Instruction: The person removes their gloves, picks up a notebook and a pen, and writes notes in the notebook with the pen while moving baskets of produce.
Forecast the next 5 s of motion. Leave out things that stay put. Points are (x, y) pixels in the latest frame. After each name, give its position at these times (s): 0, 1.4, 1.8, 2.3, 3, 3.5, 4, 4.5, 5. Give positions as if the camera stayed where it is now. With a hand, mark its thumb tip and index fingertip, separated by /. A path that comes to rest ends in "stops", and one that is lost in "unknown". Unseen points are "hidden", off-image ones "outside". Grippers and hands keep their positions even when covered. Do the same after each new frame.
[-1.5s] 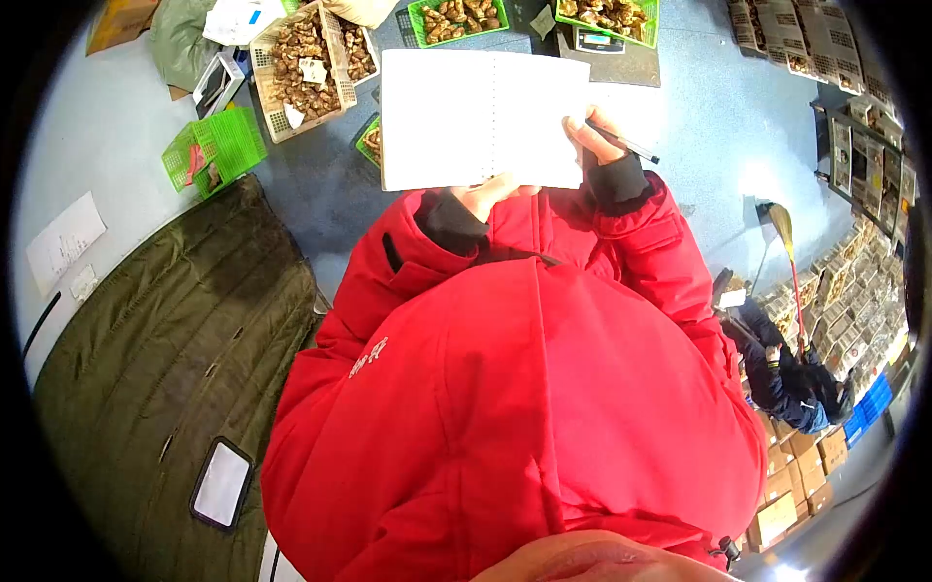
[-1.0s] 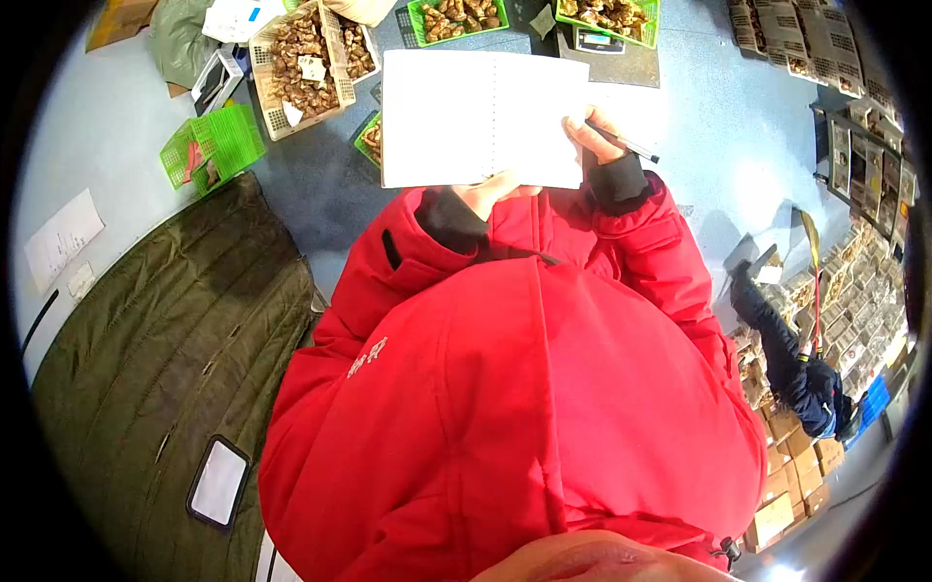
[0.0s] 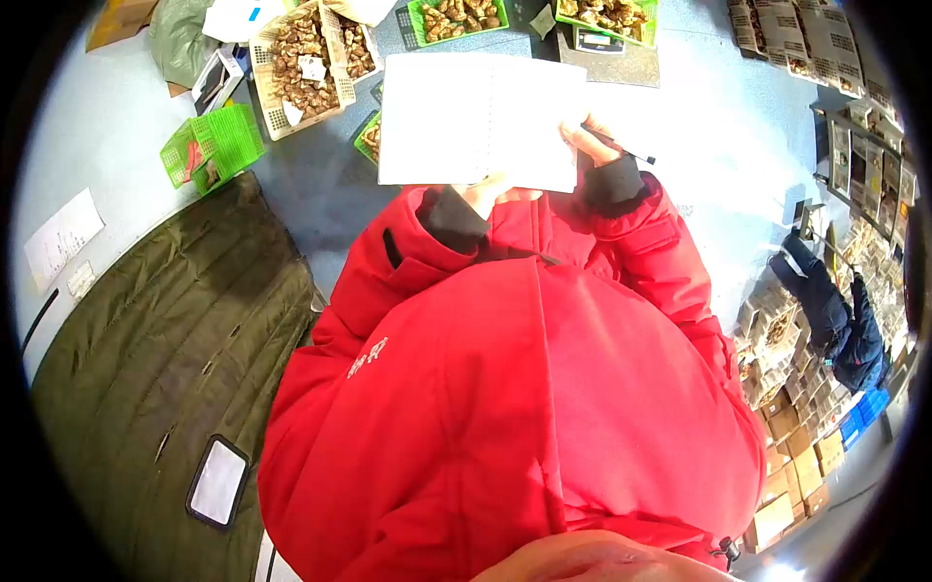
white spiral notebook: (485, 121) (494, 121) (495, 119) (493, 118) (511, 128) stops
pen with black cap: (617, 144) (627, 144) (628, 143) (664, 170) (617, 198) stops
left hand: (519, 167)/(524, 143) (529, 166)/(534, 143) (529, 166)/(534, 142) (522, 167)/(528, 143) (531, 183)/(542, 162) stops
right hand: (572, 123)/(562, 118) (581, 126)/(568, 117) (583, 127)/(566, 116) (649, 123)/(612, 115) (577, 169)/(574, 173) stops

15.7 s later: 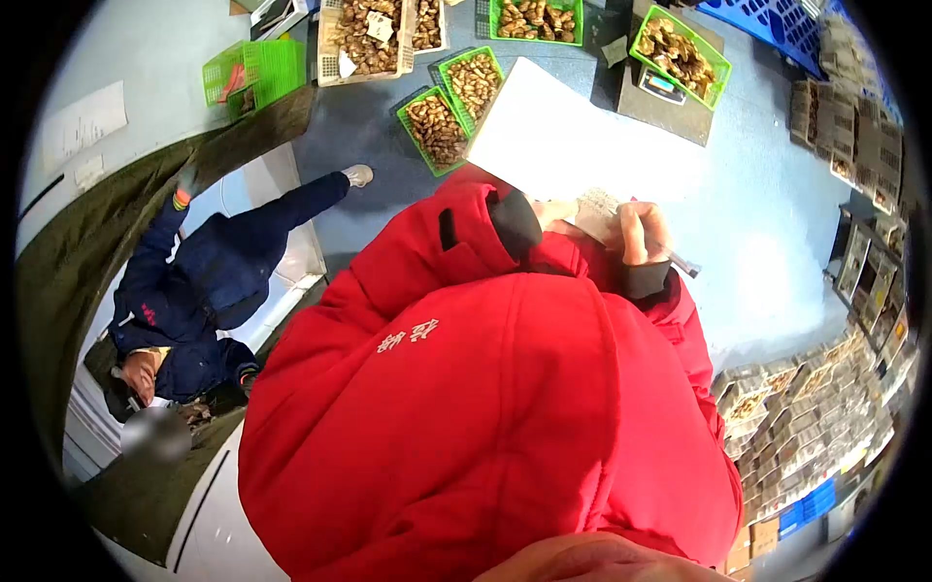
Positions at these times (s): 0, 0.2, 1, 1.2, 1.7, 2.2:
white spiral notebook: (571, 147) (563, 142) (644, 96) (648, 92) (644, 89) (638, 87)
pen with black cap: (658, 250) (658, 239) (772, 163) (778, 152) (777, 142) (770, 131)
left hand: (577, 208)/(592, 189) (571, 205)/(587, 183) (676, 147)/(677, 142) (681, 141)/(679, 129) (678, 130)/(671, 112) (672, 116)/(664, 98)
right hand: (629, 209)/(623, 215) (627, 201)/(621, 206) (740, 132)/(731, 140) (745, 123)/(738, 131) (742, 114)/(735, 120) (735, 105)/(727, 112)

